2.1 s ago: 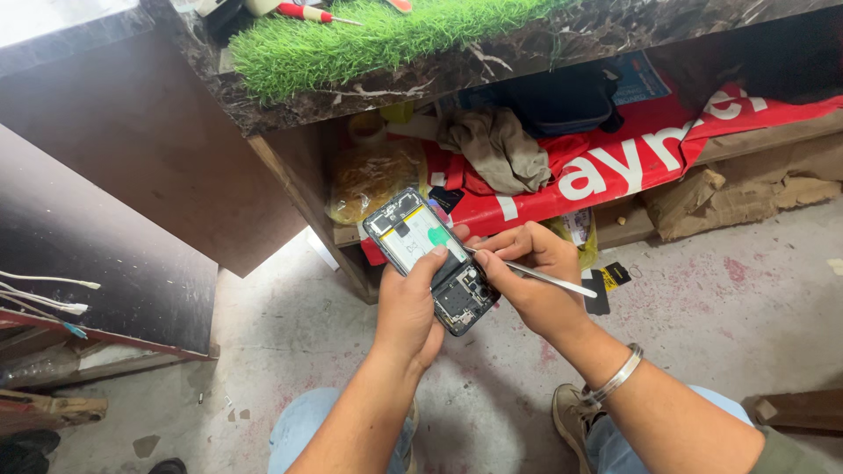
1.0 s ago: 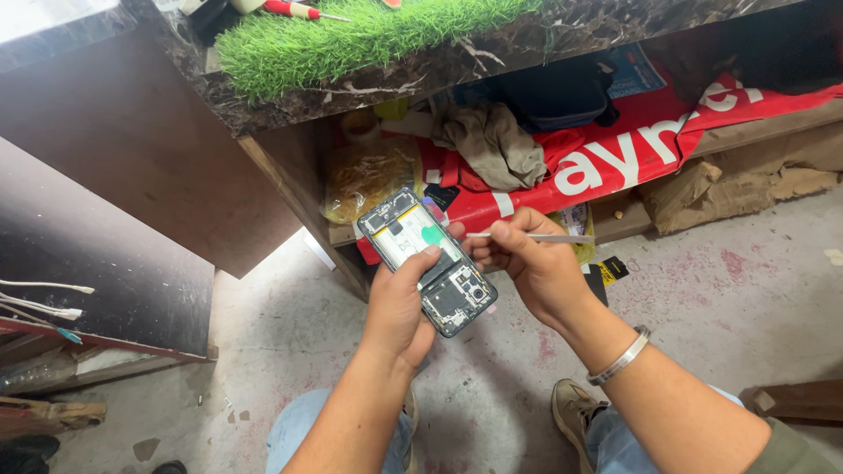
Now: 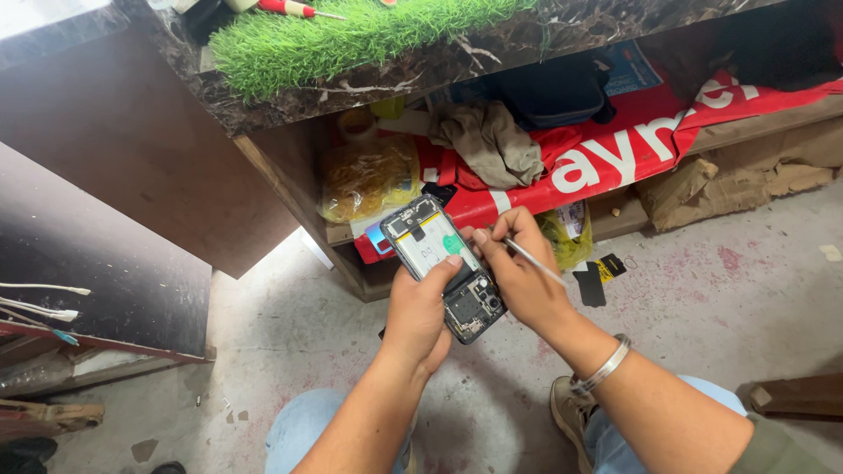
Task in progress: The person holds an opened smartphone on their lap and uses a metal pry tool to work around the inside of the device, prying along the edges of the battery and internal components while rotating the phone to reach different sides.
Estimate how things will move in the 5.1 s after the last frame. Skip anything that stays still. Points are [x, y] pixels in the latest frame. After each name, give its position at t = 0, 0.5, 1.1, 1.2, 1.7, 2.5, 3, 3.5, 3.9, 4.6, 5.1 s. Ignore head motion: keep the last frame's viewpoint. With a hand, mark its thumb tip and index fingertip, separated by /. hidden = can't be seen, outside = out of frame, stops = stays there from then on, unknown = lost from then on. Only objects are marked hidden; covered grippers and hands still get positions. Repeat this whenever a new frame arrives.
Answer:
opened smartphone: [443, 267] [439, 263] [425, 258] [423, 257] [440, 266] [449, 269] [444, 264] [436, 266] [430, 262] [425, 260] [435, 271]
metal pry tool: [531, 258] [523, 272] [554, 246] [562, 230] [525, 266] [525, 278] [553, 244] [575, 233] [546, 259] [518, 270] [510, 269]
left hand: [455, 256]/[462, 232] [451, 255]/[453, 229] [432, 247]/[440, 218] [427, 247]/[431, 209] [449, 269]/[447, 214] [462, 272]/[460, 226] [456, 269]/[448, 222] [437, 270]/[435, 210] [431, 261]/[432, 210] [432, 259]/[428, 209] [438, 267]/[437, 220]
right hand: [478, 234]/[494, 238] [471, 251]/[498, 252] [496, 228]/[515, 228] [508, 216]/[523, 213] [470, 256]/[492, 245] [475, 254]/[499, 251] [493, 239]/[511, 234] [510, 218]/[534, 217] [500, 227]/[487, 219] [471, 256]/[478, 251] [466, 255]/[469, 249]

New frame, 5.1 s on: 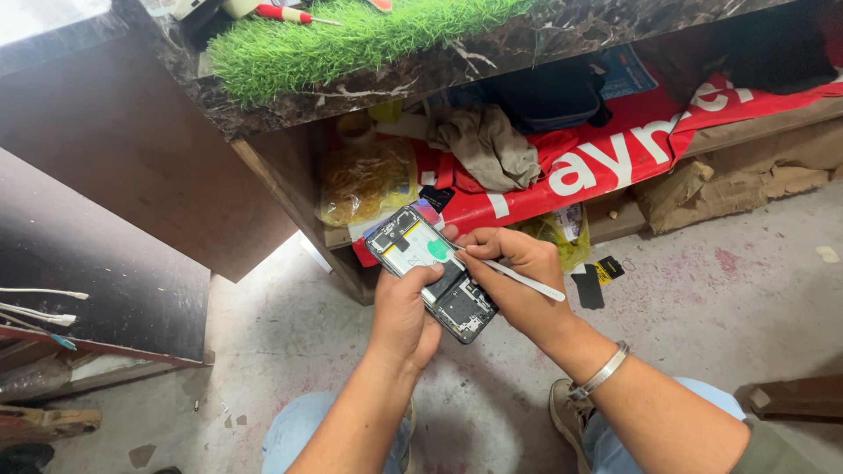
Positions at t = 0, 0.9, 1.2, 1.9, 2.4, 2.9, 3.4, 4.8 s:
opened smartphone: [432, 274] [433, 274] [440, 278] [429, 270] [434, 272] [438, 276] [440, 273] [456, 284]
metal pry tool: [507, 271] [515, 264] [514, 257] [518, 261] [510, 270] [514, 268] [525, 265] [527, 239]
left hand: [435, 270]/[435, 223] [439, 272]/[439, 228] [441, 275]/[443, 231] [431, 268]/[436, 218] [441, 263]/[440, 225] [446, 267]/[456, 233] [444, 262]/[449, 224] [461, 274]/[473, 240]
right hand: [463, 257]/[466, 252] [467, 252]/[472, 252] [467, 248]/[474, 245] [470, 254]/[479, 246] [464, 256]/[471, 252] [468, 256]/[472, 249] [472, 254]/[485, 244] [491, 229]/[489, 226]

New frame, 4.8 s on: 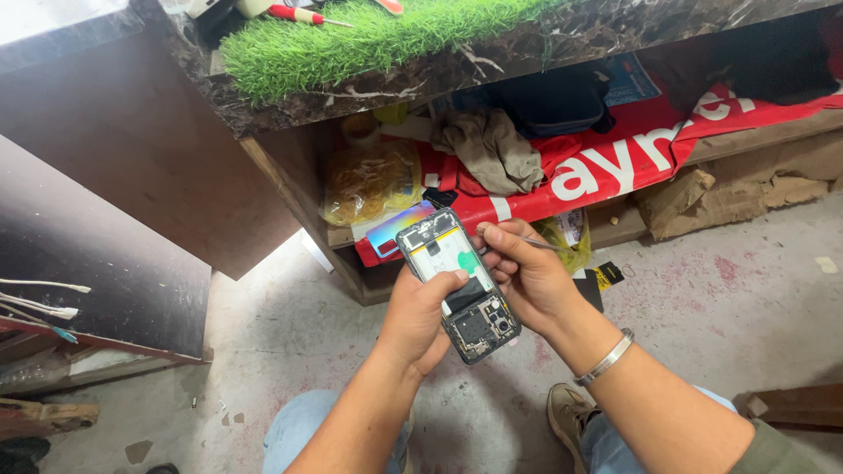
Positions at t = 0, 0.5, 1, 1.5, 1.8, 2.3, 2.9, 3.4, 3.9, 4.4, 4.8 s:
opened smartphone: [458, 286] [453, 282] [440, 273] [434, 269] [433, 269] [443, 283] [435, 276] [448, 284] [438, 282] [448, 289] [457, 290]
metal pry tool: [529, 242] [568, 231] [555, 235] [522, 264] [519, 268] [514, 270] [520, 273] [520, 265] [524, 273] [517, 269] [523, 242]
left hand: [464, 276]/[476, 242] [450, 270]/[463, 229] [445, 265]/[447, 222] [441, 260]/[433, 215] [443, 261]/[437, 220] [451, 270]/[453, 237] [441, 265]/[438, 218] [454, 271]/[455, 238] [444, 277]/[451, 236] [452, 279]/[457, 241] [457, 280]/[471, 239]
right hand: [494, 232]/[492, 229] [510, 218]/[523, 214] [493, 230]/[507, 229] [475, 253]/[482, 242] [473, 255]/[480, 247] [470, 254]/[478, 250] [472, 260]/[480, 255] [474, 253]/[479, 247] [470, 257]/[481, 260] [472, 254]/[480, 251] [484, 241]/[489, 239]

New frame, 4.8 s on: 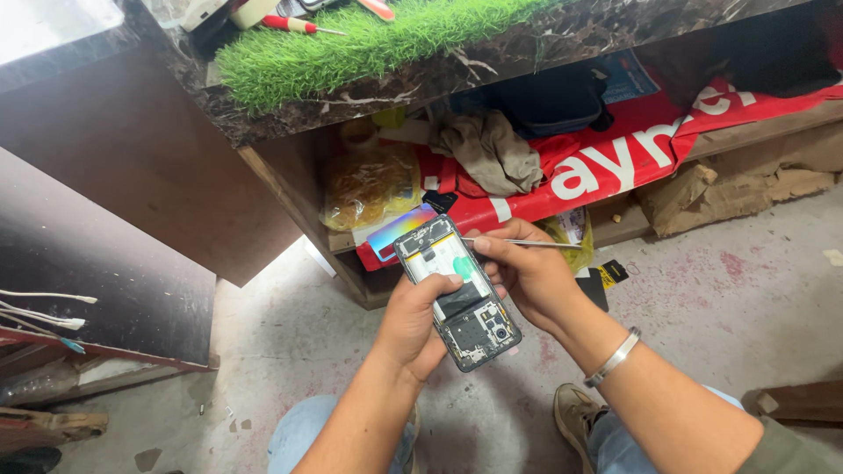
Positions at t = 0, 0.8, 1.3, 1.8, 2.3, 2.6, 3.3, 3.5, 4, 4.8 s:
opened smartphone: [457, 292] [457, 291] [454, 288] [446, 282] [466, 295] [466, 295] [438, 276] [436, 276] [439, 278] [447, 281]
metal pry tool: [523, 242] [541, 236] [564, 227] [551, 250] [532, 279] [540, 268] [521, 277] [512, 273] [512, 271] [518, 265]
left hand: [457, 282]/[471, 241] [459, 284]/[476, 234] [452, 277]/[465, 227] [449, 273]/[456, 241] [471, 286]/[472, 252] [467, 285]/[475, 246] [425, 252]/[445, 224] [422, 251]/[439, 223] [430, 252]/[442, 226] [440, 257]/[455, 232]
right hand: [484, 242]/[488, 240] [507, 235]/[502, 239] [528, 218]/[530, 219] [503, 224]/[490, 236] [475, 244]/[507, 256] [490, 233]/[513, 242] [475, 258]/[472, 244] [472, 262]/[473, 252] [473, 262]/[472, 252] [476, 253]/[480, 248]

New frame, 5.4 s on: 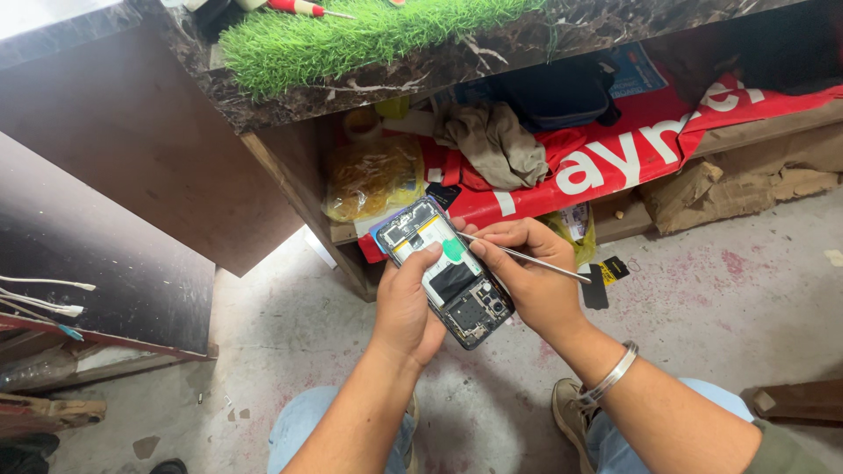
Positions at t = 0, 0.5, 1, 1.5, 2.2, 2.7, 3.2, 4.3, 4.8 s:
left hand: [437, 246]/[451, 219] [446, 252]/[462, 229] [446, 249]/[463, 223] [430, 253]/[432, 214] [438, 253]/[447, 224] [441, 255]/[453, 228] [437, 243]/[460, 227] [385, 225]/[432, 187] [382, 227]/[434, 190]
right hand: [479, 247]/[488, 242] [476, 250]/[486, 249] [486, 242]/[498, 242] [488, 239]/[497, 225] [478, 231]/[483, 227] [480, 242]/[484, 238] stops

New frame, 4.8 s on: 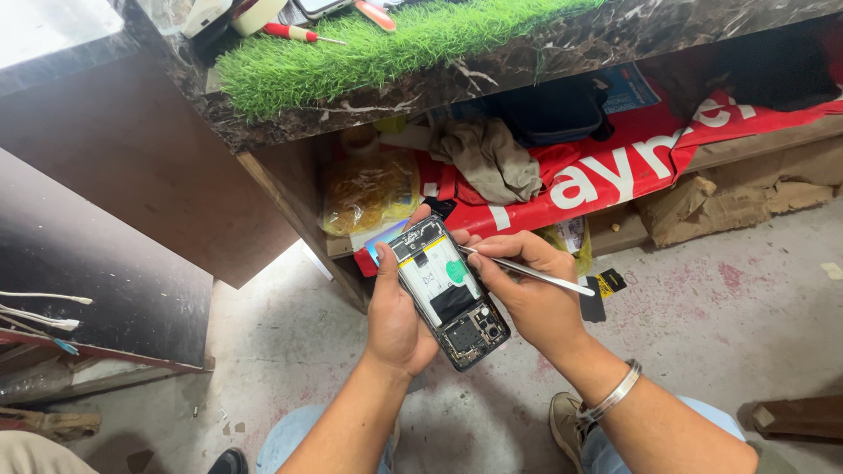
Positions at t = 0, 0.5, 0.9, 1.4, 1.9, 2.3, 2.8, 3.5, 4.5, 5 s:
opened smartphone: [449, 292] [455, 300] [454, 300] [463, 302] [456, 297] [461, 301] [462, 302] [463, 303] [455, 295] [470, 310]
left hand: [375, 244]/[427, 207] [383, 244]/[433, 213] [382, 245]/[434, 212] [393, 248]/[442, 214] [383, 243]/[434, 210] [389, 245]/[440, 214] [402, 247]/[447, 217] [394, 245]/[445, 213] [385, 243]/[436, 210] [406, 250]/[457, 221]
right hand: [476, 261]/[478, 250] [475, 259]/[480, 252] [475, 258]/[480, 250] [481, 255]/[488, 253] [475, 260]/[481, 252] [481, 261]/[484, 257] [476, 261]/[480, 258] [488, 250]/[499, 244] [481, 254]/[486, 247] [483, 254]/[486, 243]

